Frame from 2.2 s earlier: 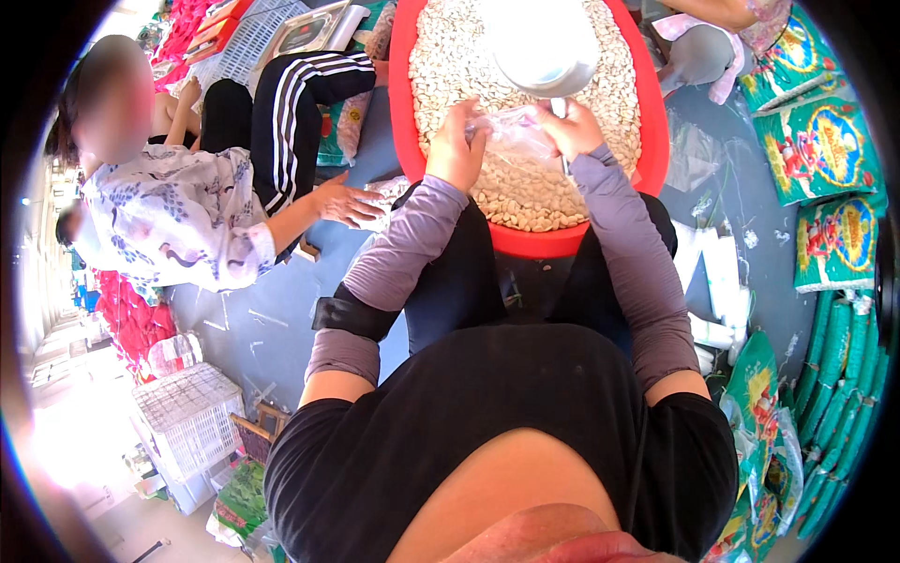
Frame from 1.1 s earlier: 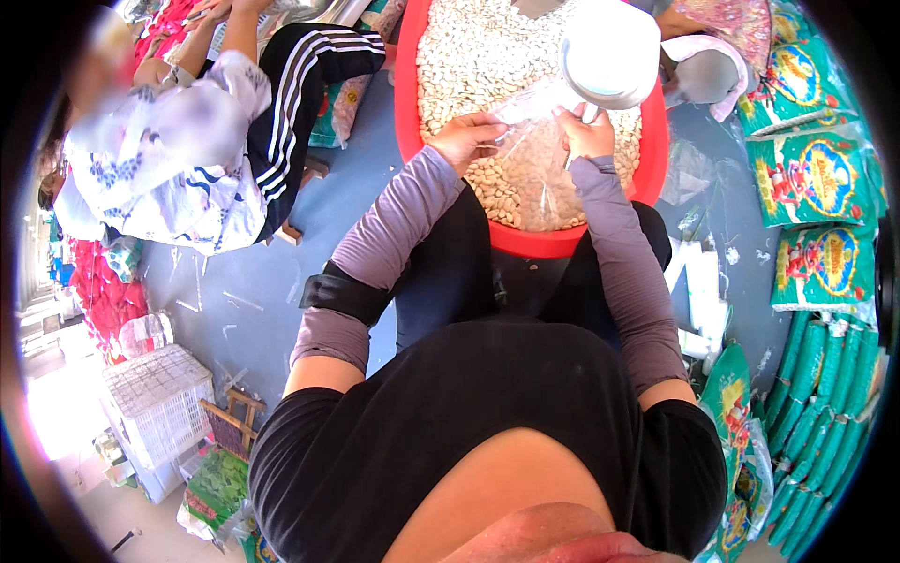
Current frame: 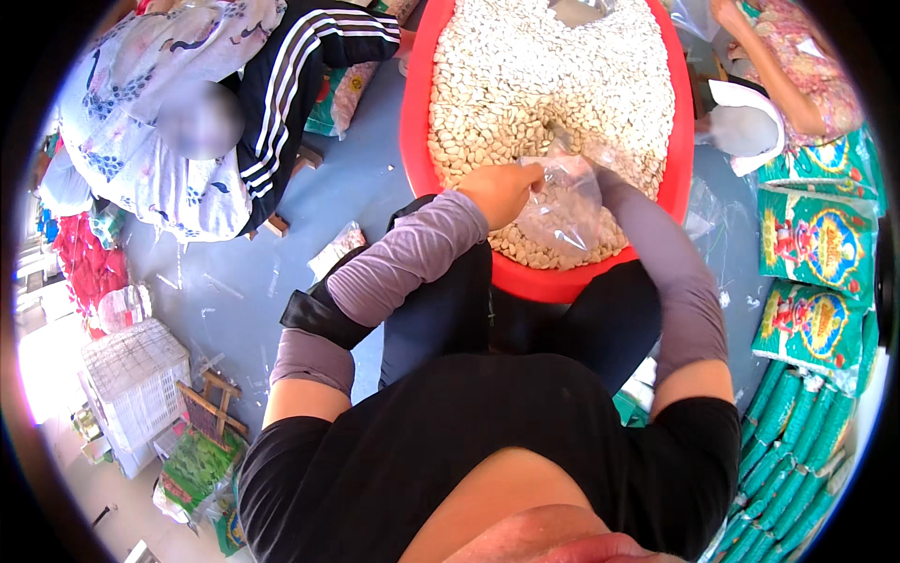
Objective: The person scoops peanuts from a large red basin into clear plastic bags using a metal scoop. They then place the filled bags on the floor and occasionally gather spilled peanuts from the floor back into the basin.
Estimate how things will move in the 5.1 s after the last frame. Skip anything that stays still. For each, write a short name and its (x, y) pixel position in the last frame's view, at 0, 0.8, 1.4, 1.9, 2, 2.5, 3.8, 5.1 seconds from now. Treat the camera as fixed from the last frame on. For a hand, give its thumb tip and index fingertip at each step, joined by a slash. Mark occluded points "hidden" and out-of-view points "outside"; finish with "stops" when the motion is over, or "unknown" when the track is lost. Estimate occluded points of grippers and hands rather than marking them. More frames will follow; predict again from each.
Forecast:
metal scoop: (565, 144) (625, 128) (550, 182) (601, 181) (564, 175) (580, 124) (609, 157) (573, 104)
clear plastic bag: (560, 208) (554, 186) (518, 166) (509, 150) (510, 147) (500, 141) (360, 171) (357, 197)
clear plastic bag: hidden hidden hidden hidden hidden (604, 214) (607, 218) (552, 183)
left hand: (530, 184)/(536, 180) (506, 174)/(516, 142) (536, 188)/(552, 142) (487, 161)/(468, 117) (487, 157)/(467, 114) (476, 144)/(455, 103) (329, 172)/(297, 137) (555, 167)/(551, 168)
right hand: (558, 153)/(552, 174) (661, 156)/(657, 182) (576, 202)/(578, 194) (624, 184)/(632, 189) (588, 187)/(593, 187) (612, 160)/(608, 161) (621, 216)/(629, 201) (565, 174)/(572, 167)

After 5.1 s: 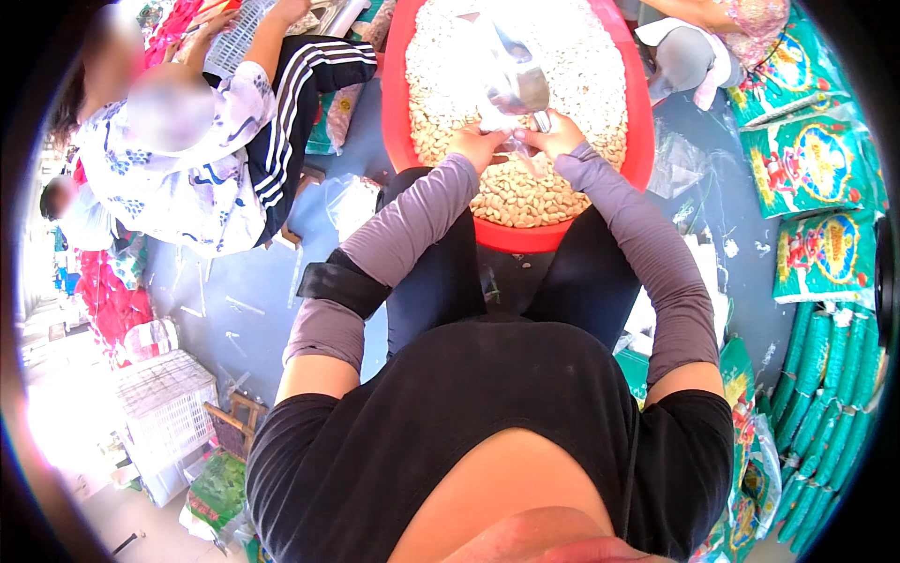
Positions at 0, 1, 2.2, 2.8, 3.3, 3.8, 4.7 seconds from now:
metal scoop: (512, 73) (570, 78) (573, 88) (575, 146) (556, 113) (540, 145) (544, 122)
clear plastic bag: (512, 144) (517, 142) (498, 139) (523, 169) (485, 153) (494, 150) (491, 159)
left hand: (509, 127)/(509, 131) (480, 135)/(471, 104) (477, 115)/(472, 87) (520, 110)/(515, 100) (464, 112)/(465, 106) (470, 125)/(471, 121) (485, 108)/(487, 99)
right hand: (520, 132)/(527, 126) (577, 125)/(586, 122) (614, 112)/(613, 128) (613, 151)/(623, 165) (603, 123)/(618, 124) (559, 147)/(565, 152) (586, 119)/(590, 134)

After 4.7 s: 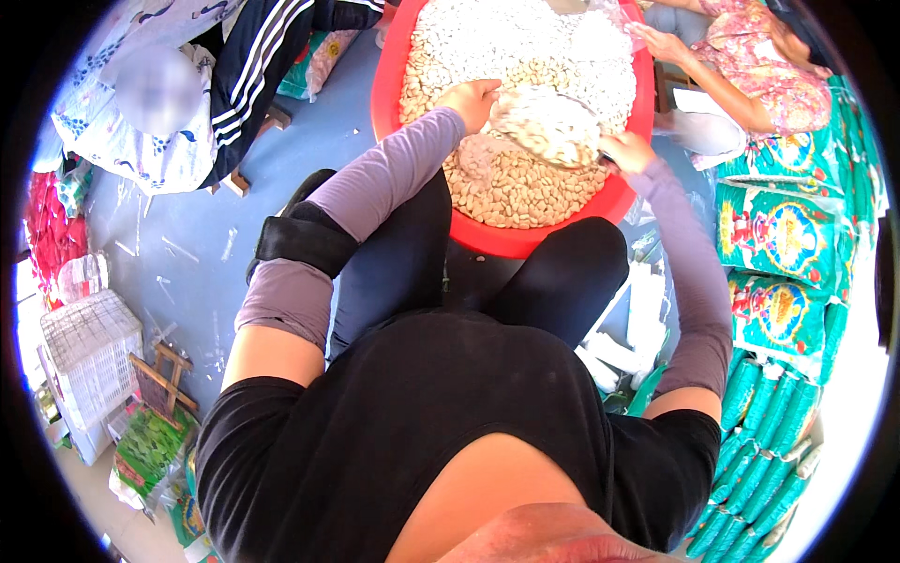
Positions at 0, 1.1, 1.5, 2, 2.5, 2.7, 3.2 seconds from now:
metal scoop: (548, 127) (598, 263) (644, 265) (724, 199) (620, 150) (686, 179) (661, 145)
clear plastic bag: (481, 148) (309, 144) (318, 175) stops
clear plastic bag: hidden hidden hidden (609, 267) (526, 211) (514, 188) (521, 249)
clear plastic bag: hidden hidden hidden hidden hidden (590, 218) (571, 254)
left hand: (493, 94)/(496, 85) (253, 120)/(253, 105) (277, 160)/(268, 150) (610, 299)/(620, 258) (542, 153)/(569, 179) (504, 142)/(508, 157) (570, 185)/(564, 185)
right hand: (593, 137)/(591, 152) (569, 288)/(577, 293) (605, 287)/(608, 294) (653, 218)/(665, 227) (540, 222)/(559, 218) (600, 210)/(612, 220) (587, 206)/(606, 208)

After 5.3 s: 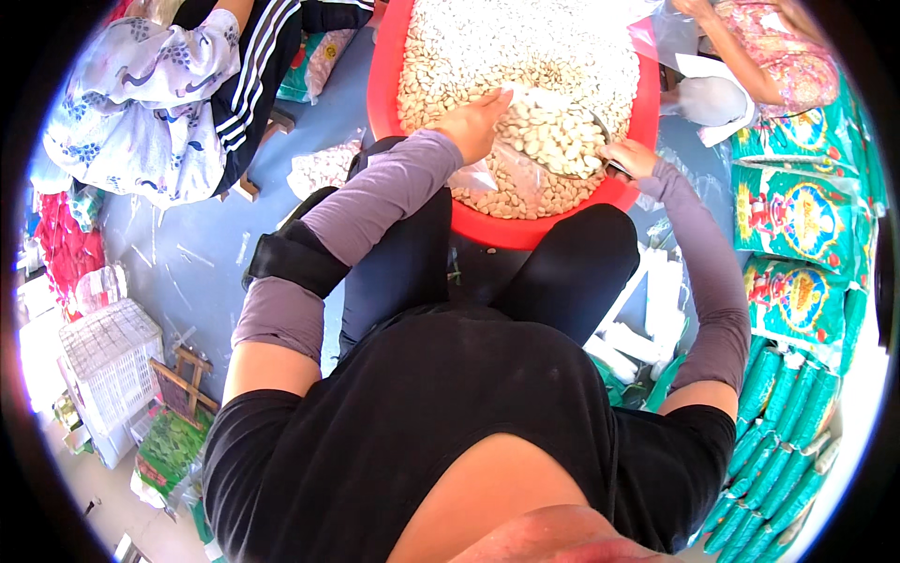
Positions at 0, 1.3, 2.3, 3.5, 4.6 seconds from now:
metal scoop: (554, 135) (532, 77) (526, 64) (317, 117) (607, 42)
clear plastic bag: (481, 158) (458, 107) (460, 108) (363, 169) hidden
clear plastic bag: hidden hidden (598, 180) hidden (506, 140)
left hand: (483, 127)/(505, 93) (440, 92)/(433, 58) (445, 91)/(442, 54) (330, 182)/(325, 159) (474, 101)/(476, 99)
right hand: (596, 146)/(600, 166) (559, 114)/(563, 117) (563, 111)/(585, 109) (370, 123)/(371, 117) (561, 102)/(574, 99)

